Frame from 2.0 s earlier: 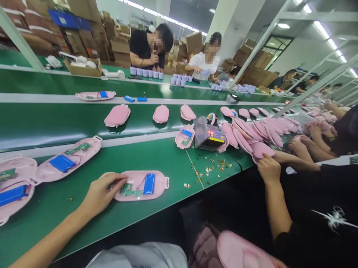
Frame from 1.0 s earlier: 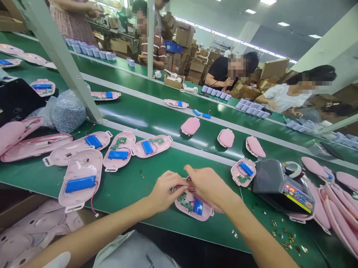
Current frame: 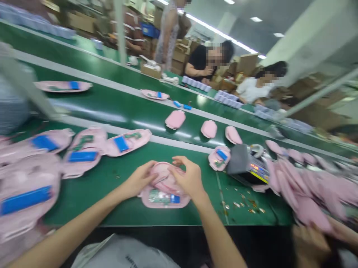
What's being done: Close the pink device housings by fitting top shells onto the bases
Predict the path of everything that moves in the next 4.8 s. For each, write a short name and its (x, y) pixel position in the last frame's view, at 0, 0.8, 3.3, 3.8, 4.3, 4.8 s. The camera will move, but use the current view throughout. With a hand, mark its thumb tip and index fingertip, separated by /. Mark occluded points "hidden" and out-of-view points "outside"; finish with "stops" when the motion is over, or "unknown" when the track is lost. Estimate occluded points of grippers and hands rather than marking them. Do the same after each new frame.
pink top shell: (167, 179) (177, 180) (157, 117) stops
pink base with battery and circuit board: (128, 142) (128, 142) (129, 147) (169, 182) (170, 181) (168, 191)
left hand: (161, 175)/(161, 170) (165, 175)/(168, 168) (143, 144)/(146, 134) (161, 186)/(160, 168) (166, 170)/(163, 169) (162, 177)/(161, 179)
right hand: (173, 168)/(175, 163) (253, 184)/(253, 188) unknown

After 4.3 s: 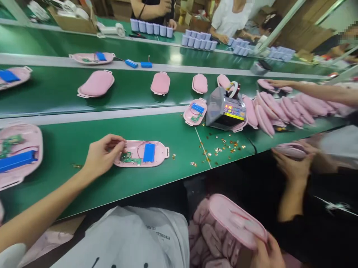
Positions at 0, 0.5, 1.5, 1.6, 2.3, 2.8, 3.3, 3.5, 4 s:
pink base with battery and circuit board: (140, 153) (127, 164) (134, 168) stops
pink top shell: hidden (168, 153) (151, 154) (151, 153) (149, 150) (143, 149) (145, 148) (148, 148) (144, 150)
left hand: (127, 144)/(126, 145) (118, 153)/(121, 155) (121, 149)/(120, 145) (122, 150)/(117, 143) (123, 153)/(127, 150) (128, 147)/(133, 143) (128, 150)/(130, 144) (127, 153)/(131, 145) (121, 159)/(128, 149)

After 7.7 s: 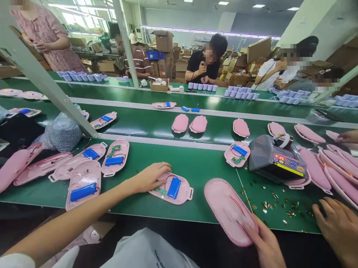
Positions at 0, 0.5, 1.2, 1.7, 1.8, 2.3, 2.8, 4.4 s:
pink top shell: (230, 211) (190, 177) (179, 158) (174, 164) (175, 163) (168, 164) (160, 171) (169, 162)
left hand: (166, 181)/(170, 178) (156, 175)/(157, 179) (154, 172)/(157, 173) (157, 172)/(153, 163) (157, 177)/(152, 161) (151, 172)/(153, 165) (153, 170)/(155, 165) (161, 162)/(162, 158)
right hand: (293, 204)/(277, 203) (196, 180)/(196, 178) (167, 170)/(177, 166) (161, 171)/(174, 163) (161, 170)/(173, 163) (154, 174)/(167, 165) (153, 168)/(155, 165) (278, 173)/(276, 179)

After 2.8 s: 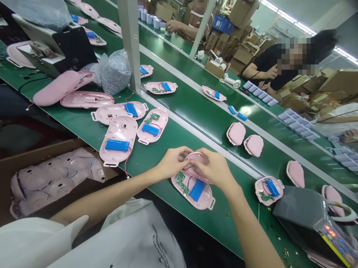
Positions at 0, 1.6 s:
pink top shell: (200, 167) (208, 161)
left hand: (193, 162)/(194, 157) (205, 159)/(201, 152)
right hand: (194, 160)/(194, 157) (331, 247)/(318, 248)

